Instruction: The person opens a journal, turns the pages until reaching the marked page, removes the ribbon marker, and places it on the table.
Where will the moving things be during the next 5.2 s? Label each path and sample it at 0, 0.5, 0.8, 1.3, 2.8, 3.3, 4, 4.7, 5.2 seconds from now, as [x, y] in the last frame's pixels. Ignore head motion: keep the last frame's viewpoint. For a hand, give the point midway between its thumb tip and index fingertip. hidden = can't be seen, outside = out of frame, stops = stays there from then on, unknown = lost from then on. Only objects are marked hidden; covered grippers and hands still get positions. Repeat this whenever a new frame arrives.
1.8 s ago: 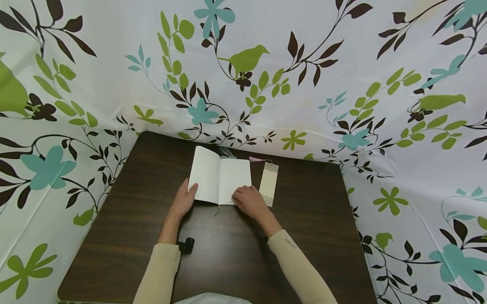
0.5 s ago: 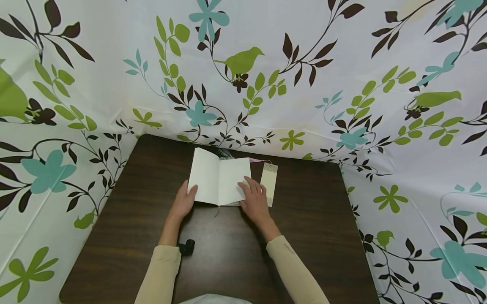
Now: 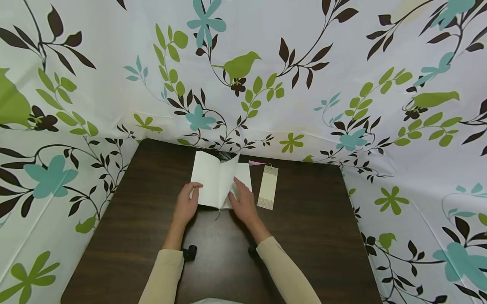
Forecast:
right hand: [229, 186] [214, 198] [220, 199] [228, 203] [240, 197] [234, 186] [212, 199] [226, 202] [228, 203]

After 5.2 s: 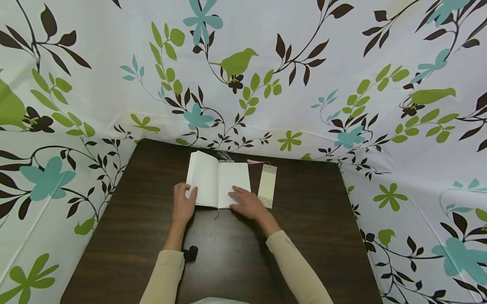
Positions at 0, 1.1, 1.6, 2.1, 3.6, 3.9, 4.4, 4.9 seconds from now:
left hand: [190, 191] [190, 190] [189, 188] [187, 180] stops
right hand: [227, 202] [231, 186] [210, 196] [205, 202] [225, 203] [229, 205] [237, 189] [220, 189]

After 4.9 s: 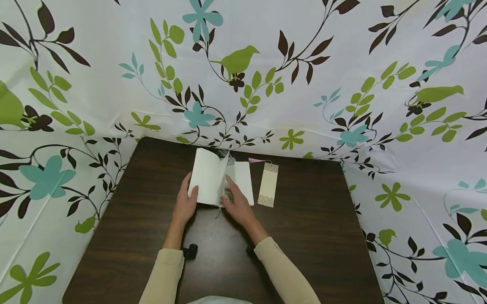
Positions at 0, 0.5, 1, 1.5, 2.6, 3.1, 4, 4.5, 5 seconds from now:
pale green bookmark with patterned ends: [231, 176] [231, 176] [227, 181] [227, 182] [235, 181] [261, 178] [285, 188] stops
right hand: [220, 188] [206, 202] [224, 186] [232, 181] [241, 179] [269, 177] [294, 189] [285, 185] [255, 184]

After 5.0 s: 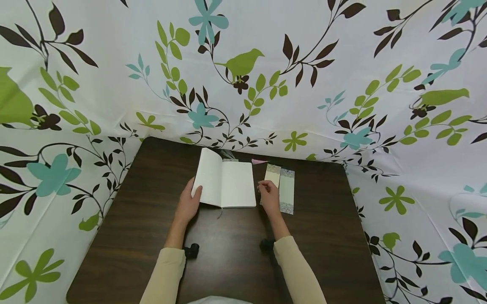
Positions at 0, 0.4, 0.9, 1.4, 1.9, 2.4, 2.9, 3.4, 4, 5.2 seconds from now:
right hand: [257, 185] [232, 197] [228, 202] [229, 203] [235, 205] [240, 197] [227, 189] [216, 199] [232, 201] [240, 193]

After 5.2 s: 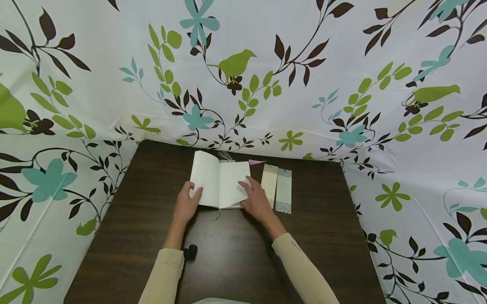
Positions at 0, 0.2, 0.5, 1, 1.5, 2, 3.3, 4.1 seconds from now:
right hand: [237, 194] [237, 186] [232, 186] [213, 194] [215, 198] [223, 201] [232, 204] [239, 190]

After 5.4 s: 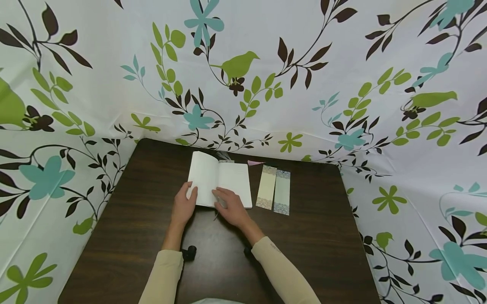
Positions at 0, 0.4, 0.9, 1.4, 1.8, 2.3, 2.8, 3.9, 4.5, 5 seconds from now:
right hand: [210, 199] [216, 199] [224, 202] [228, 204] [231, 205] [238, 185] [223, 184] stops

